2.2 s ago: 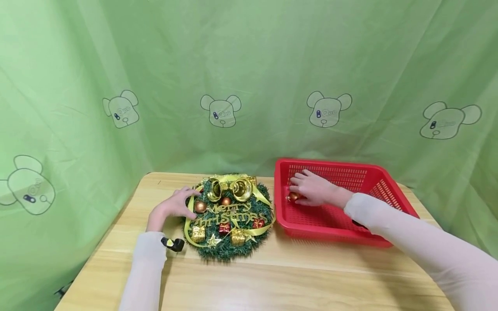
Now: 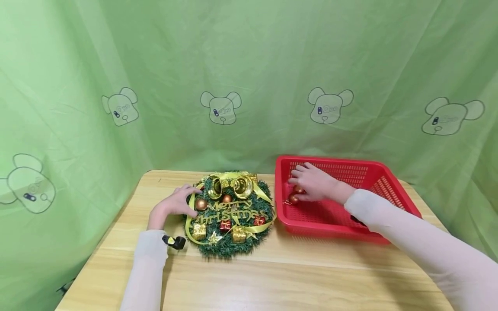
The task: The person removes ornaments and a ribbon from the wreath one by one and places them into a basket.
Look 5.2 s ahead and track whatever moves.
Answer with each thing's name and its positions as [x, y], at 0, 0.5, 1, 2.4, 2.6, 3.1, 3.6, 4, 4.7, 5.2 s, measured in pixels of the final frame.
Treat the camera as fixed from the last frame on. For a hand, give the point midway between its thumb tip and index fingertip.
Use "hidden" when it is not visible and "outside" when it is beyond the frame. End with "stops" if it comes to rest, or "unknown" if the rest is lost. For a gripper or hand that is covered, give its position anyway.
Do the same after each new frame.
gold ball ornament: [201, 205] [201, 205] [201, 205] [201, 205] [201, 205] [201, 205] [200, 203] [202, 203] [200, 203] [205, 193]
right hand: [303, 190] [299, 167] [275, 154] [213, 194] [211, 196] [210, 200] [212, 202] [213, 204] [212, 202] [217, 193]

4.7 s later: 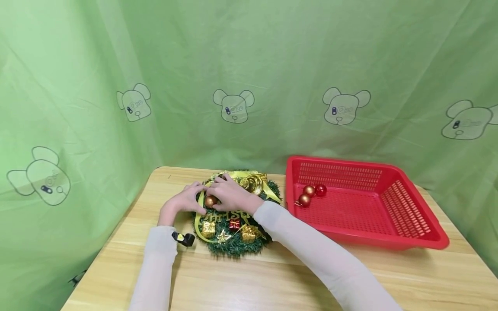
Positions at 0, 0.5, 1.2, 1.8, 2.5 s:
gold ball ornament: [210, 201] [215, 191] [227, 182] [236, 180] [263, 173]
right hand: [222, 200] [228, 192] [240, 182] [250, 181] [277, 175]

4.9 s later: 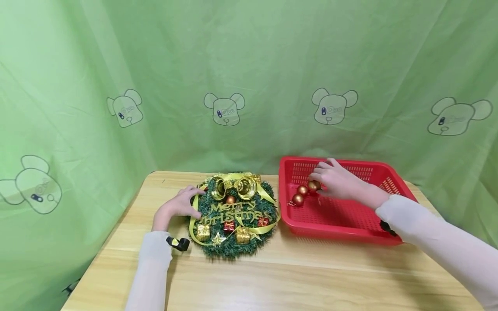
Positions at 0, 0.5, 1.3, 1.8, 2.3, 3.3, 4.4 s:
gold ball ornament: [314, 186] [312, 189] [319, 193] [315, 199] [311, 201] stops
right hand: [325, 186] [324, 189] [331, 194] [326, 198] [323, 200] [322, 200] [299, 177]

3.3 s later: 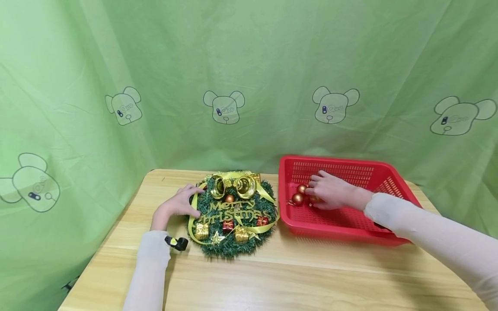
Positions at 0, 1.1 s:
right hand: [322, 200] [299, 176]

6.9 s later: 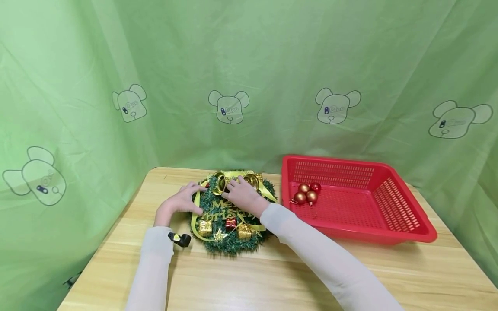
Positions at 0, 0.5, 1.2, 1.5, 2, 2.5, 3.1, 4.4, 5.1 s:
copper-gold ball ornament: hidden hidden hidden hidden hidden hidden hidden [233, 198] [243, 195]
right hand: [243, 197] [243, 197] [245, 195] [245, 194] [244, 196] [243, 197] [244, 193] [245, 199] [254, 195]

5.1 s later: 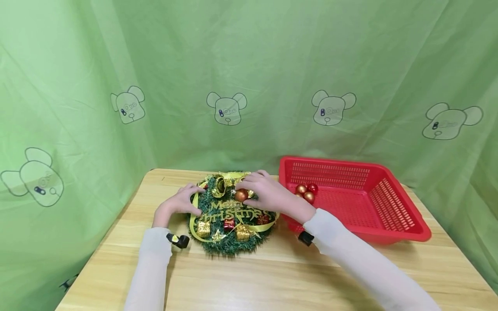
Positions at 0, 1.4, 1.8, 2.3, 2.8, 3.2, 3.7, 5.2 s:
copper-gold ball ornament: [241, 195] [280, 175] [294, 172] [309, 164] [323, 165] [328, 170] [328, 175] [327, 187]
right hand: [252, 195] [291, 177] [305, 174] [320, 166] [334, 167] [338, 172] [338, 176] [336, 188]

